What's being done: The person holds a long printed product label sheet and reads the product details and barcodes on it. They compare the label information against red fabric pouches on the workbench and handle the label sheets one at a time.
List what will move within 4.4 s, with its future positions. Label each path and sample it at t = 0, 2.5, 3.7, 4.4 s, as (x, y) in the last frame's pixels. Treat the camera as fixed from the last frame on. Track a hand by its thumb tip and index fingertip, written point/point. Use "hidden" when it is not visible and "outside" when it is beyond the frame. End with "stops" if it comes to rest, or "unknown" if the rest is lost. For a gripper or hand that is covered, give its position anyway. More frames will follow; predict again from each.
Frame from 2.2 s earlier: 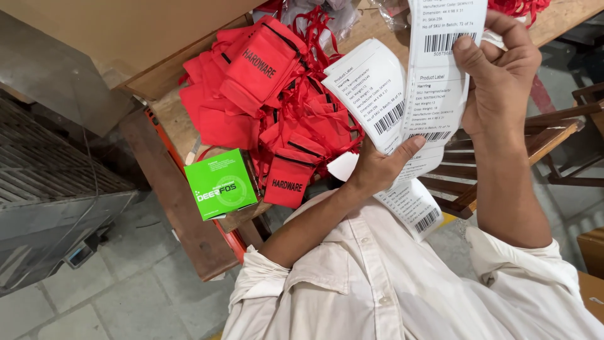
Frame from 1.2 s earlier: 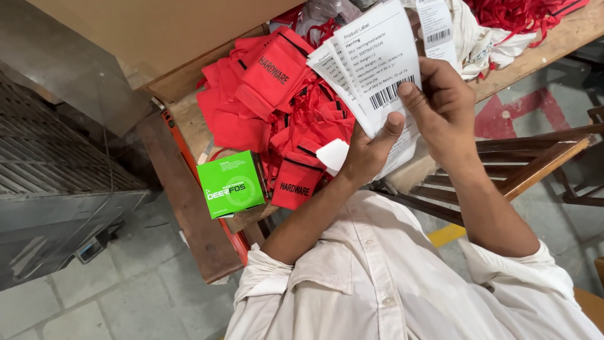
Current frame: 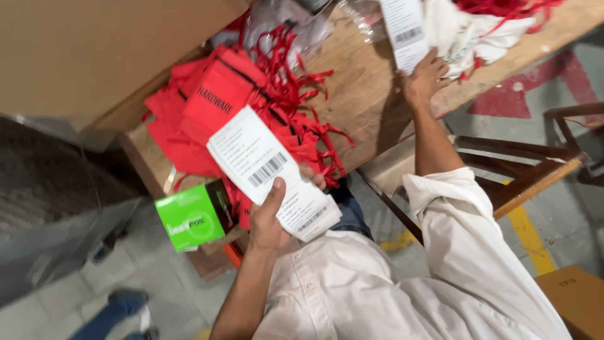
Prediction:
stack of white product label sheets: (272, 175) (131, 273) (91, 306) (76, 305)
long white barcode label strip: (405, 30) (142, 229) (139, 255) (38, 298)
left hand: (279, 177)/(302, 164) (89, 289)/(88, 253) (95, 295)/(86, 274) (100, 300)/(84, 279)
right hand: (403, 68)/(438, 47) (221, 133)/(206, 139) (276, 208)/(256, 208) (63, 279)/(58, 268)

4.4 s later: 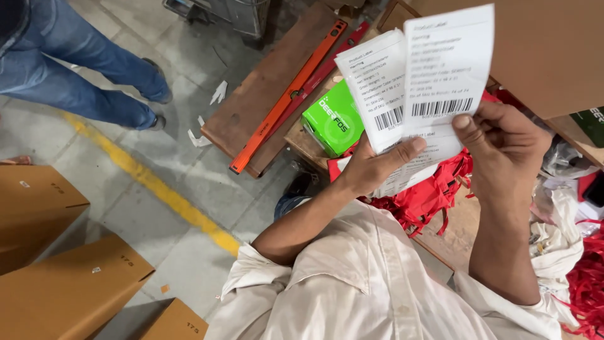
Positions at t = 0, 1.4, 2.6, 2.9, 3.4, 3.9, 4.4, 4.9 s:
stack of white product label sheets: (379, 109) (450, 203) (482, 173) (505, 183) (476, 190) (440, 208) (428, 176) (456, 188)
left hand: (420, 146)/(425, 120) (439, 152)/(490, 129) (483, 142)/(485, 114) (475, 199)/(490, 157) (453, 205)/(483, 185) (471, 200)/(481, 175) (427, 163)/(426, 160) (432, 185)/(427, 175)
right hand: (459, 117)/(464, 108) (453, 147)/(456, 130) (482, 181)/(497, 163) (514, 186)/(528, 175) (440, 217)/(493, 176) (409, 213)/(425, 199) (418, 192)/(434, 185) (459, 202)/(455, 197)

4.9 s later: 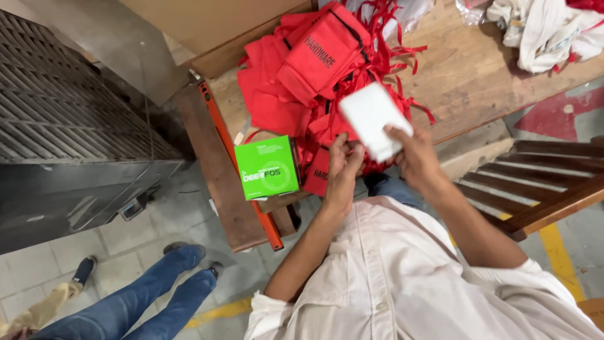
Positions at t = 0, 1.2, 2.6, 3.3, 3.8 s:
wooden chair with slatted back: (510, 179) (510, 179) (510, 179) (483, 225) (486, 250)
left hand: (357, 148)/(351, 137) (345, 190)/(341, 189) (323, 195)/(324, 191) (335, 243)/(335, 234) (327, 225)/(326, 217)
right hand: (389, 128)/(385, 123) (316, 4)/outside (563, 220)/(580, 221) (500, 243)/(510, 236) (502, 302)/(513, 297)

